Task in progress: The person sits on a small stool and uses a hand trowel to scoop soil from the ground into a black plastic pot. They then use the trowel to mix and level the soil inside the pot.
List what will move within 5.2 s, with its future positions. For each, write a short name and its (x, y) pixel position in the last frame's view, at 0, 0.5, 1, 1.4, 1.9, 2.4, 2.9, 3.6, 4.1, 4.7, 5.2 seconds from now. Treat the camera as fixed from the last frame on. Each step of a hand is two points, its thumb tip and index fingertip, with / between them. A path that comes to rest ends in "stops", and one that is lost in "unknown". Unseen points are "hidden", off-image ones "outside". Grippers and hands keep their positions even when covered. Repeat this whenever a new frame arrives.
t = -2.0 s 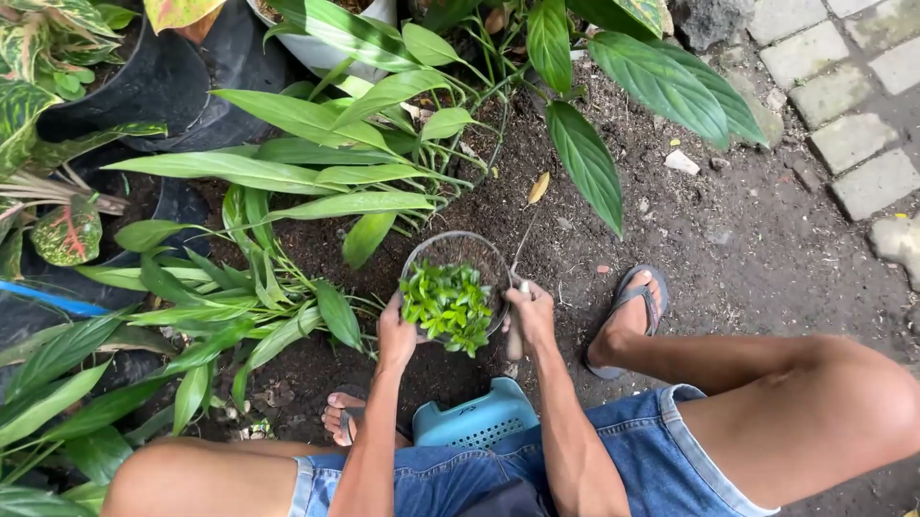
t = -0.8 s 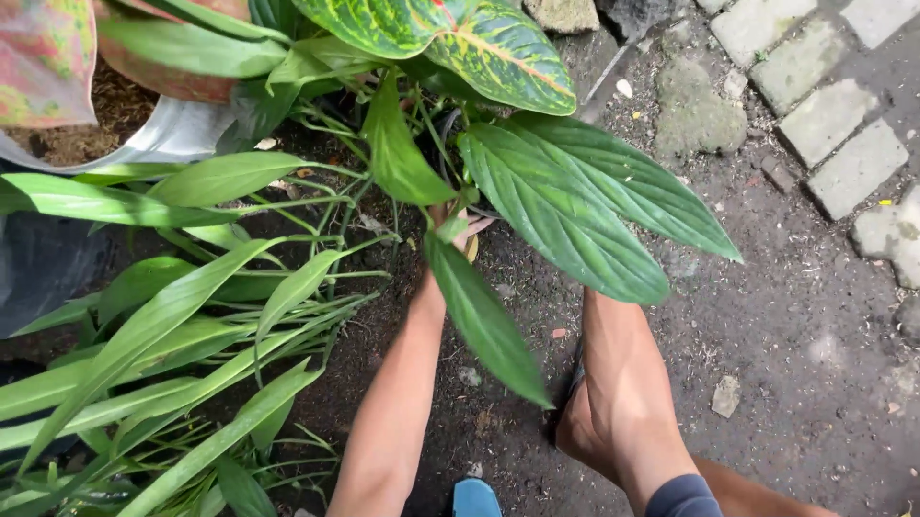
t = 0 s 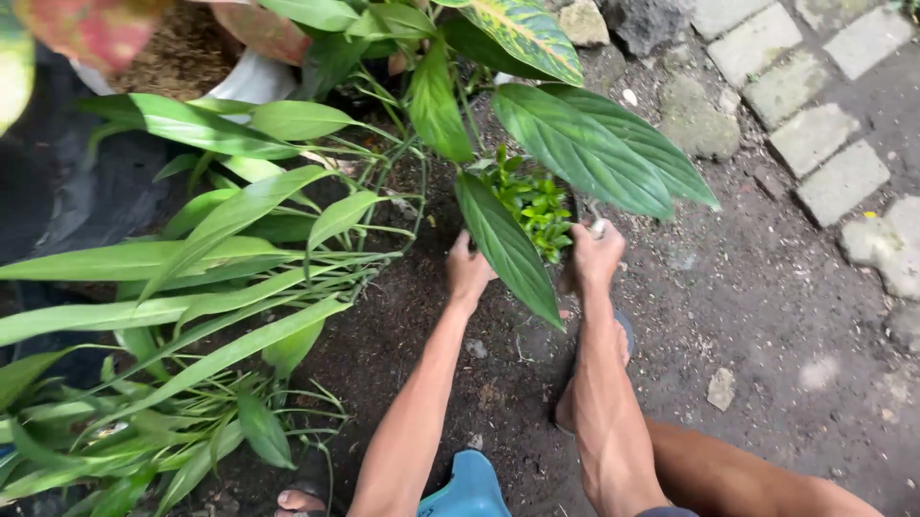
small potted plant with bright green leaves: (523, 210) (463, 219) (472, 221) (463, 223) stops
metal hand trowel: (595, 223) (538, 218) (529, 221) (530, 215) (558, 248) (467, 340) (404, 389) (403, 397) (415, 375) (419, 387) (370, 404)
left hand: (487, 240)/(482, 225) (448, 255)/(431, 258) (519, 74)/(514, 48) (424, 69)/outside (322, 232)/(313, 201) (390, 425)/(389, 412) (389, 435)/(412, 439) (375, 402)/(366, 392) (386, 396)/(383, 393) (369, 424)/(352, 424) (327, 459)/(334, 438)
right hand: (573, 228)/(579, 225) (519, 232)/(525, 235) (510, 233)/(514, 239) (514, 226)/(517, 237) (533, 267)/(537, 278) (446, 360)/(442, 373) (389, 431)/(400, 433) (408, 429)/(426, 415) (415, 403)/(425, 403) (410, 422)/(417, 425) (380, 463)/(388, 460)

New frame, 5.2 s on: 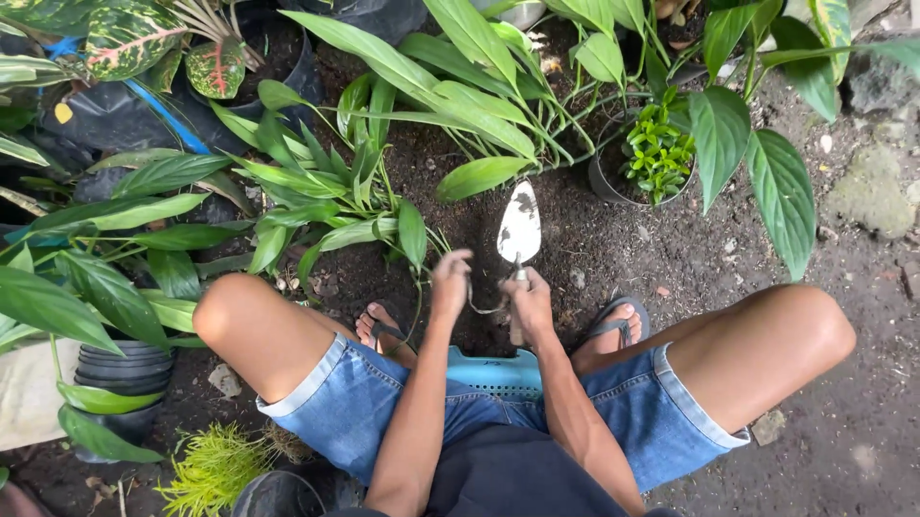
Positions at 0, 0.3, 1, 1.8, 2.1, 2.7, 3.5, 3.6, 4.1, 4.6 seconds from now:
metal hand trowel: (519, 237) (542, 236) (510, 229) (483, 203) (488, 232) (509, 218) (517, 243) (520, 258) (524, 272) (536, 268)
left hand: (460, 263)/(471, 252) (509, 300)/(510, 301) (473, 267)/(475, 250) (407, 232)/(410, 231) (383, 241)/(391, 226) (448, 275)/(442, 256) (459, 256)/(463, 239) (452, 246)/(453, 228) (457, 249)/(446, 227) (458, 273)/(453, 261)
right hand: (502, 284)/(507, 287) (516, 274)/(522, 276) (507, 261)/(516, 257) (482, 222)/(493, 221) (507, 253)/(516, 249) (528, 236)/(536, 236) (542, 259)/(555, 261) (536, 271)/(558, 277) (521, 288)/(539, 309) (537, 290)/(558, 308)

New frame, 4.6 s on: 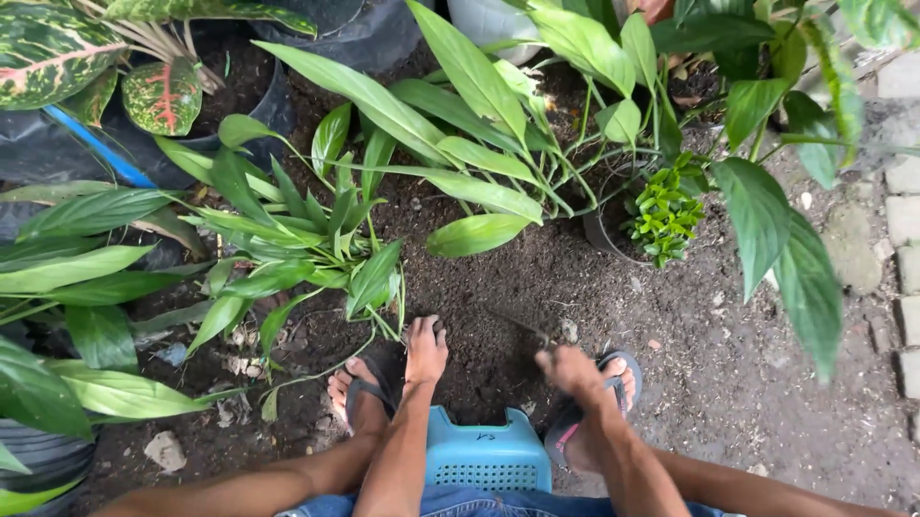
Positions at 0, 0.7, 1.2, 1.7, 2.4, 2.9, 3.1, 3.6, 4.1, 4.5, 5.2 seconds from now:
metal hand trowel: (529, 330) (549, 306) (493, 285) (379, 319) (490, 295) (514, 379) (511, 362) (550, 326) (504, 335) (489, 351) (497, 343)
left hand: (443, 330)/(438, 316) (428, 319)/(426, 313) (443, 311)/(452, 302) (305, 317)/(299, 326) (434, 326)/(435, 298) (423, 340)/(427, 331) (447, 356)/(447, 352) (473, 369)/(466, 353) (424, 361)/(422, 339) (417, 353)/(421, 347) (427, 318)/(433, 316)
right hand: (532, 358)/(552, 374) (552, 329)/(570, 334) (479, 320)/(475, 312) (407, 343)/(416, 334) (490, 329)/(505, 325) (533, 390)/(550, 378) (530, 374)/(545, 362) (557, 357)/(570, 374) (520, 368)/(537, 367) (514, 377)/(523, 395) (532, 376)/(545, 371)

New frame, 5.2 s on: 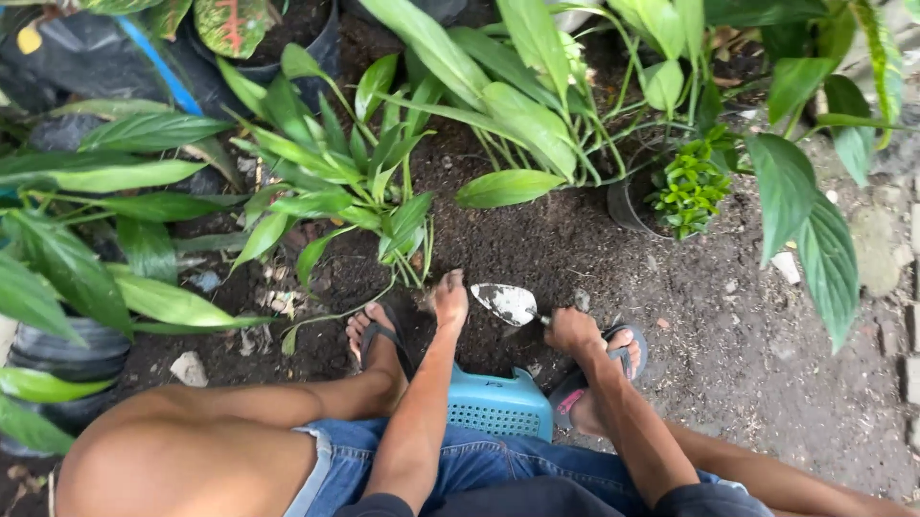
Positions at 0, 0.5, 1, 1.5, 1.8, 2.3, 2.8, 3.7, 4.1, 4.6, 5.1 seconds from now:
metal hand trowel: (515, 306) (509, 291) (503, 282) (503, 306) (511, 286) (522, 289) (585, 260) (585, 286) stops
yellow-green feathery seedling with bare roots: (165, 461) (165, 461) (165, 461) (165, 461) (165, 461) (165, 461) (165, 461) (165, 461) (165, 461) (176, 481) (180, 467)
left hand: (454, 269)/(458, 271) (441, 276)/(445, 282) (437, 273)/(449, 275) (433, 276)/(442, 276) (446, 279)/(450, 285) (483, 284)/(476, 265) (508, 316)/(500, 280) (147, 345)/(111, 307) outside (185, 456)/(203, 462) (217, 443)/(214, 481)
right hand: (547, 337)/(559, 335) (536, 328)/(550, 324) (526, 321)/(539, 319) (532, 331)/(543, 330) (541, 317)/(551, 317) (552, 328)/(561, 326) (575, 305)/(576, 314) (203, 282)/(184, 275) outside outside/(265, 500) outside/(236, 497)

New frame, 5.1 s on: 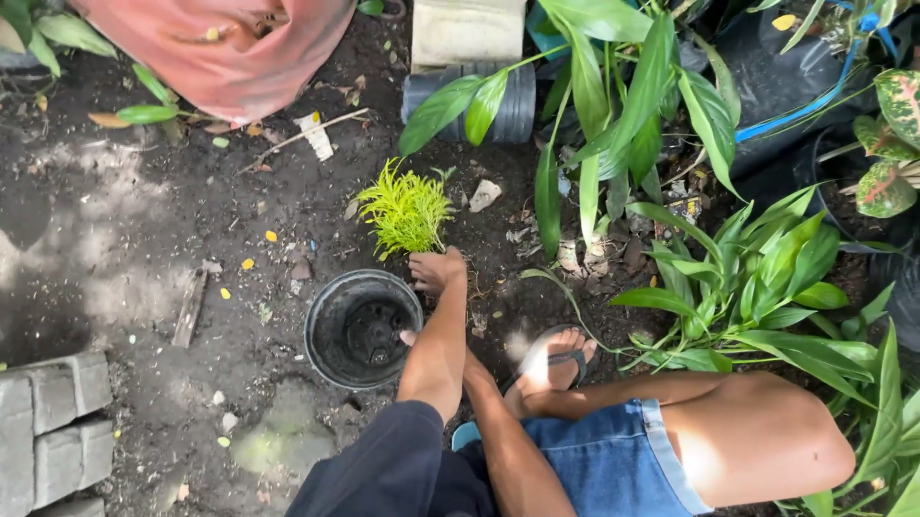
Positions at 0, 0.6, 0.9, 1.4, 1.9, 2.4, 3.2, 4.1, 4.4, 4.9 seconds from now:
metal hand trowel: outside outside outside outside outside outside outside (853, 328) (842, 305) (855, 334)
black plastic pot without a plant: (364, 329) (393, 317) (465, 322) outside outside (692, 496) (702, 516) stops
yellow-green feathery seedling with bare roots: (414, 223) (426, 206) (460, 203) stops
left hand: (448, 250)/(411, 257) (463, 216)/(443, 228) (525, 218)/(498, 207) (855, 449)/(878, 325) (720, 479)/(717, 459) (688, 456)/(682, 433) (808, 406)/(799, 387) (732, 322)/(738, 305) (762, 339)/(770, 318) (754, 342)/(721, 326)
right hand: (436, 324)/(445, 305) (452, 321)/(454, 311) (519, 313)/(516, 309) outside outside outside outside (840, 364)/(852, 355) (820, 336)/(841, 330) (857, 375)/(860, 373)

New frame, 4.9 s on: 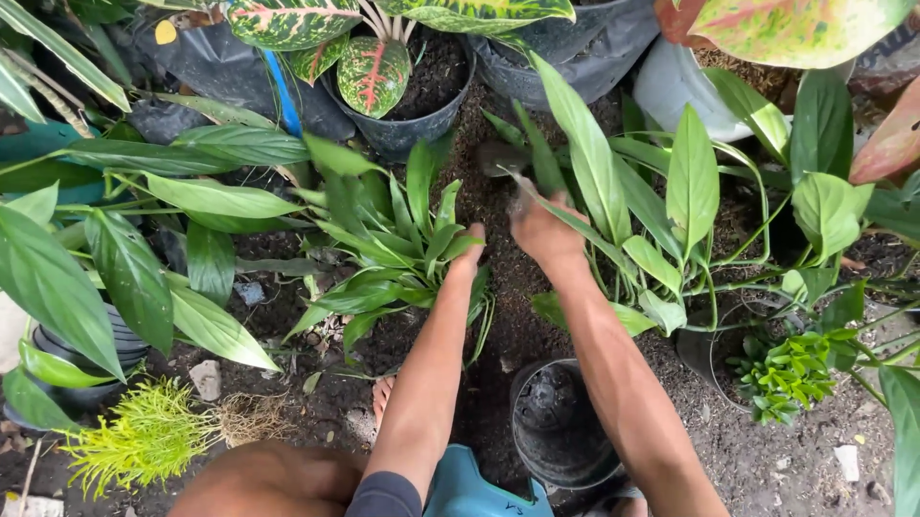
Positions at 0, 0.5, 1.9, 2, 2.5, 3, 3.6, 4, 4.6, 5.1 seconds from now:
metal hand trowel: (506, 165) (477, 218) (497, 242) (502, 237) (539, 259) (568, 299) (628, 454) (630, 436) (535, 269) (525, 233)
left hand: (489, 226)/(471, 230) (478, 230)/(462, 237) (472, 218)/(459, 236) (475, 221)/(453, 238) (467, 219)/(452, 207) (474, 220)/(476, 216) (492, 251)/(494, 246) (495, 243)/(481, 239) (490, 218)/(473, 231) (488, 224)/(473, 223)
right hand: (523, 210)/(529, 200) (459, 237)/(474, 211) (494, 249)/(507, 262) (494, 247)/(512, 257) (524, 267)/(539, 260) (616, 368)/(621, 339) outside/(678, 482) outside/(684, 497) (530, 313)/(540, 309) (528, 233)/(531, 240)

